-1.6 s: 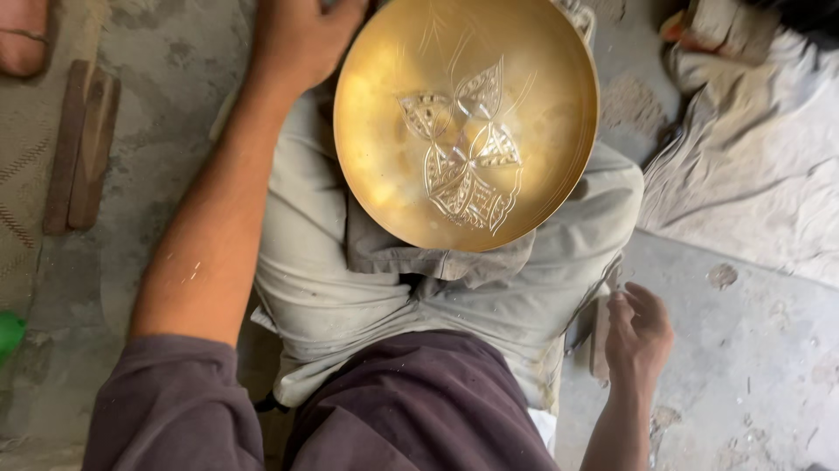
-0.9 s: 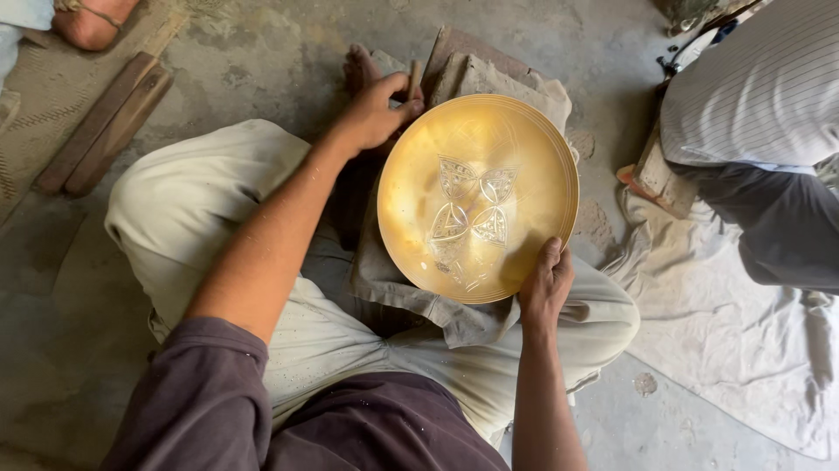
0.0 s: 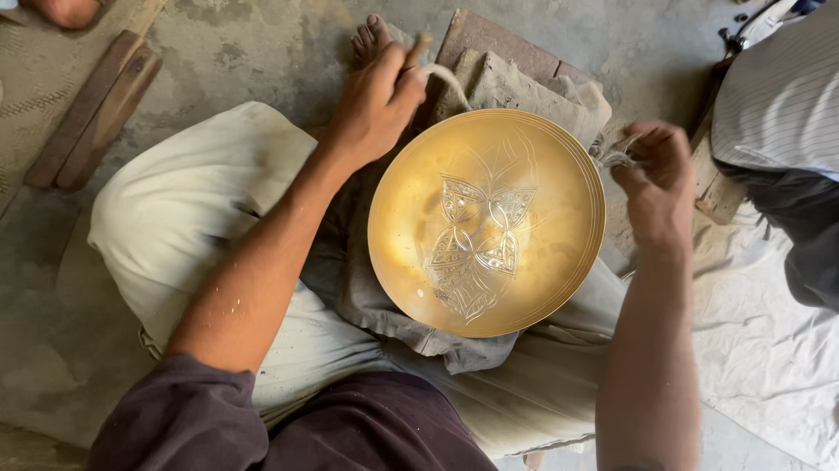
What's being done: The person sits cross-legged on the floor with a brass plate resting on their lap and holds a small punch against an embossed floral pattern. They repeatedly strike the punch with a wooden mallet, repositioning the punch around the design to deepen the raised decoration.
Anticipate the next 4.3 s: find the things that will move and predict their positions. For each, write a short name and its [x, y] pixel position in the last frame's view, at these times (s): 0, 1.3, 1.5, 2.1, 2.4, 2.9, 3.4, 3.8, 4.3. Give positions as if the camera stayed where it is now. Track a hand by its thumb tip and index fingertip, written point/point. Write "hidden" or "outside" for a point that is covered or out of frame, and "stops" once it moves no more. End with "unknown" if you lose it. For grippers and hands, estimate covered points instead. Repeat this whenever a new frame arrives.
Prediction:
knotted white rope: [448, 81] hidden hidden [592, 130] [560, 150] [513, 179] [515, 196] stops
small metal punch: [417, 51] [387, 85] [417, 128] [500, 74] [464, 100] [417, 133] [347, 136] [313, 294] [424, 287]
left hand: [432, 64]/[428, 37] [422, 79]/[423, 81] [426, 125]/[427, 104] [507, 67]/[491, 61] unknown
right hand: [619, 153]/[629, 126] [643, 176]/[595, 163] [561, 183]/[549, 167] [611, 114]/[593, 136] [609, 146]/[602, 164] [581, 223]/[603, 205] [654, 300]/[683, 280] [521, 418]/[526, 412] [493, 387]/[512, 374]

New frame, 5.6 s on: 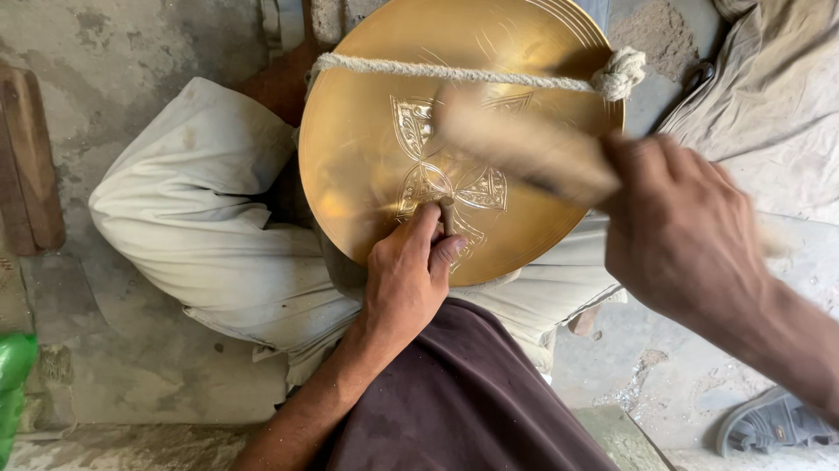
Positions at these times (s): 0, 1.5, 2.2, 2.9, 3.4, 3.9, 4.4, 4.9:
small metal punch: [447, 213] [449, 224] [439, 217] [424, 217] [429, 219] [429, 220] [429, 220] [431, 229]
wooden mallet stick: [583, 167] [596, 222] [583, 160] [599, 173] [592, 151] [624, 140] [584, 177] [590, 190]
left hand: [465, 237]/[444, 219] [461, 240]/[444, 225] [456, 237]/[435, 222] [446, 235]/[426, 223] stops
right hand: [633, 193]/[618, 143] [628, 220]/[617, 193] [629, 196]/[610, 147] [639, 204]/[631, 141] [630, 185]/[600, 123] [620, 188]/[606, 129] [624, 198]/[615, 146] [626, 181]/[599, 142]

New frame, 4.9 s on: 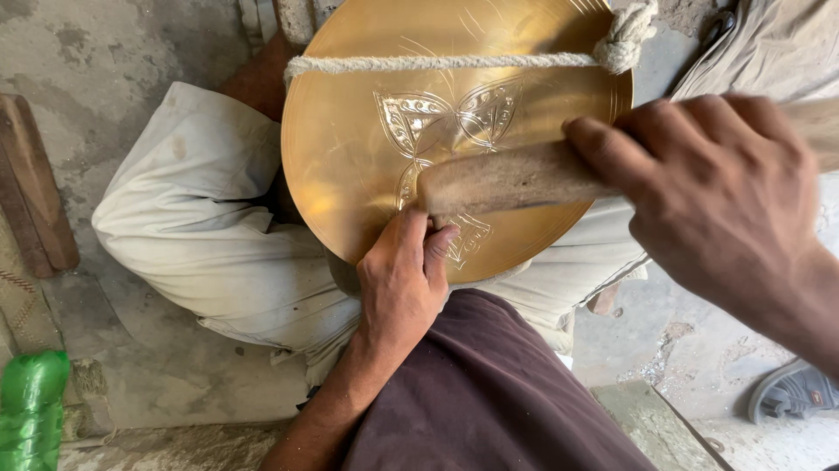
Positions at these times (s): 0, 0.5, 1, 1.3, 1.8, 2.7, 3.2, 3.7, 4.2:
small metal punch: [437, 220] [435, 212] [418, 210] [421, 209] [425, 211] [430, 220] stops
wooden mallet stick: [603, 165] [607, 175] [606, 172] [612, 131] [605, 116] [581, 178] [607, 140] [582, 184] [582, 172]
left hand: [455, 226]/[435, 209] [453, 228]/[434, 218] [440, 227]/[419, 203] [445, 223]/[422, 202] [447, 225]/[426, 209] stops
right hand: [642, 152]/[610, 112] [648, 178]/[622, 141] [653, 192]/[644, 142] [606, 186]/[626, 105] [630, 163]/[623, 92] [630, 165]/[610, 118] [633, 181]/[608, 135] [628, 177]/[618, 117] [627, 170]/[602, 135]

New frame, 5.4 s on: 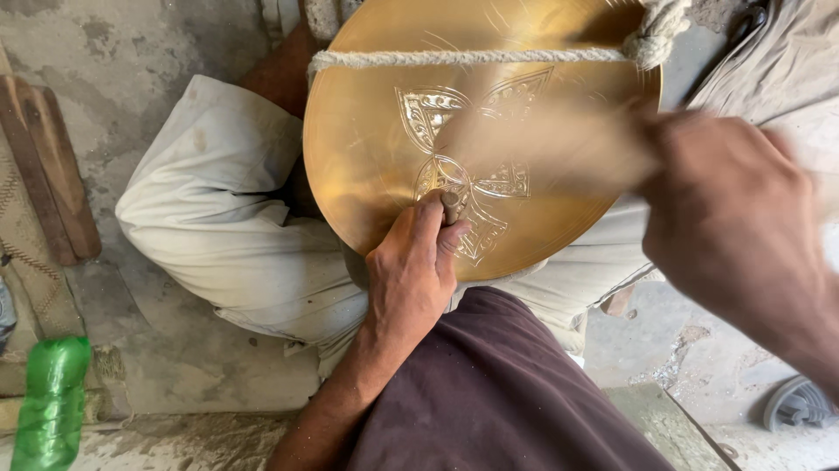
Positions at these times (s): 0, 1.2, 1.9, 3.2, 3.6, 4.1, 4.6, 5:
wooden mallet stick: [610, 150] [613, 185] [655, 154] [654, 123] [635, 155] [630, 159] [636, 156] [635, 176]
right hand: [670, 165]/[673, 120] [665, 214]/[662, 162] [673, 188]/[695, 137] [653, 165]/[641, 107] [659, 149]/[655, 110] [656, 153]/[638, 114] [653, 149]/[653, 115] [673, 159]/[650, 121]

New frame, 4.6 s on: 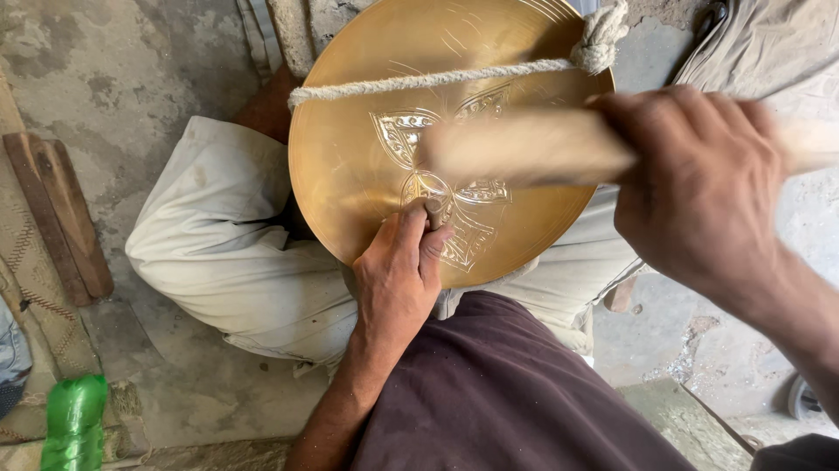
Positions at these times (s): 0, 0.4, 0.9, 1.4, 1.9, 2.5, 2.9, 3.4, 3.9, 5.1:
small metal punch: [434, 212] [436, 216] [254, 269] [120, 362] [493, 199] [261, 279] [251, 266] [253, 268] [267, 262] hidden
small metal punch: hidden hidden hidden hidden hidden hidden hidden hidden [608, 300] [396, 240]
wooden mallet stick: [603, 147] [607, 168] [757, 158] [685, 251] [684, 249] [543, 288] stops
left hand: [450, 227]/[432, 205] [450, 226]/[430, 205] [290, 269]/[267, 263] [140, 348]/[116, 363] [505, 221]/[494, 196] [301, 270]/[262, 263] [293, 263]/[249, 256] [296, 262]/[257, 259] [308, 259]/[269, 249] [424, 253]/[402, 235]
right hand: [621, 140]/[616, 108] [641, 148]/[615, 115] [694, 213]/[727, 180] [634, 247]/[648, 236] [628, 250]/[650, 239] [665, 235]/[704, 213] [561, 377]/[565, 368] [559, 328]/[560, 324] [558, 298]/[582, 282] [532, 273]/[541, 243]

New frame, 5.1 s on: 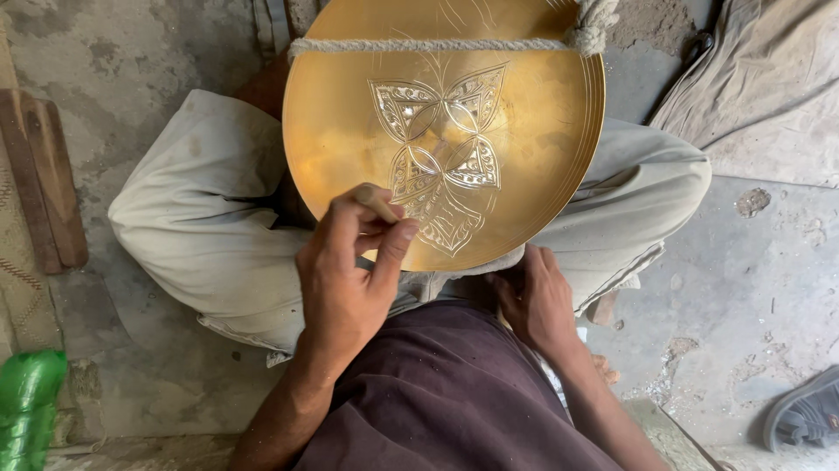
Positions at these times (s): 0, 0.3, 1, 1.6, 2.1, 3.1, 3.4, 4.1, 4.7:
small metal punch: [379, 205] [362, 207] [447, 184] [499, 178] [493, 183] [493, 183] [490, 194] stops
wooden mallet stick: [524, 282] [524, 282] [544, 243] [728, 120] [688, 142] [701, 94] [657, 169] [644, 164] [688, 118]
left hand: [406, 220]/[386, 201] [397, 222]/[372, 206] [468, 209]/[452, 181] [507, 208]/[504, 168] [500, 207]/[489, 182] [499, 210]/[492, 176] [500, 215]/[492, 180] stops
right hand: [515, 269]/[525, 241] [635, 211]/[675, 185] [523, 262]/[552, 224] [650, 194]/[691, 161] [692, 165]/[690, 133] [684, 155]/[672, 120] [673, 173]/[663, 133] [679, 183]/[673, 138] [669, 184]/[668, 147]

